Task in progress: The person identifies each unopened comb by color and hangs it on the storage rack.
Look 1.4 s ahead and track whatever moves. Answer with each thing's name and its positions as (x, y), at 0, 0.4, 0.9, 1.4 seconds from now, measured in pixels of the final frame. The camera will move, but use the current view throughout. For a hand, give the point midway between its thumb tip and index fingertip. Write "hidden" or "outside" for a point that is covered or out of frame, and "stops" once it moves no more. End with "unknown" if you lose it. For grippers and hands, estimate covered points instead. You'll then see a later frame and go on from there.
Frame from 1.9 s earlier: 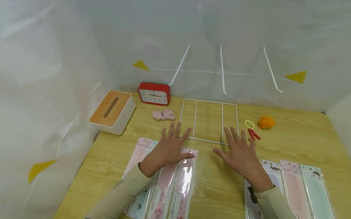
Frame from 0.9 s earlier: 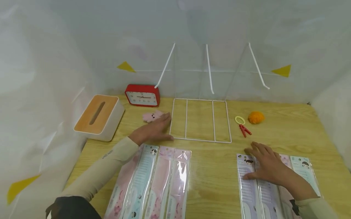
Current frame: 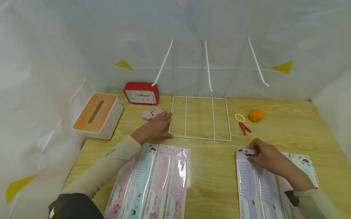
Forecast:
packaged purple comb: (247, 184) (243, 169) (249, 129) (252, 113)
right hand: (250, 155) (255, 135) (275, 98) (276, 85)

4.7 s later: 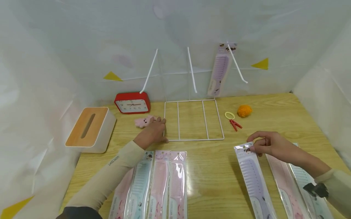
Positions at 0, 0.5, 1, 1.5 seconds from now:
packaged purple comb: (254, 181) (243, 134) (235, 115) (227, 95)
right hand: (253, 146) (263, 107) (256, 86) (246, 73)

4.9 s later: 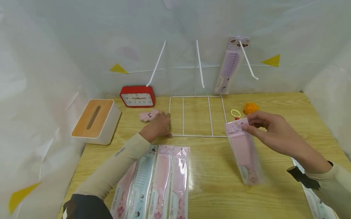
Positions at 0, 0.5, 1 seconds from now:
packaged pink comb: (243, 151) (209, 117) (202, 99)
right hand: (244, 127) (215, 95) (211, 79)

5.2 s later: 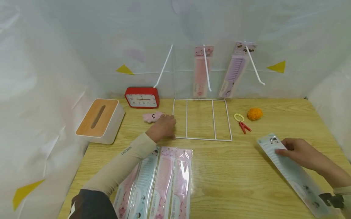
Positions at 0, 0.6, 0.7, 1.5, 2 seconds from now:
packaged blue comb: (294, 175) (199, 134) (190, 128) (180, 112) hidden
right hand: (277, 151) (191, 118) (182, 112) (172, 95) unknown

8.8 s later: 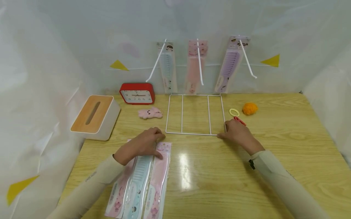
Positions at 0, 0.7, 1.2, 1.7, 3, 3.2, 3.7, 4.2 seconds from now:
packaged pink comb: (158, 179) (160, 179) (184, 143) (197, 122) (197, 80) stops
left hand: (166, 148) (166, 152) (186, 120) (202, 98) (199, 69) (193, 81) (166, 125) (149, 149)

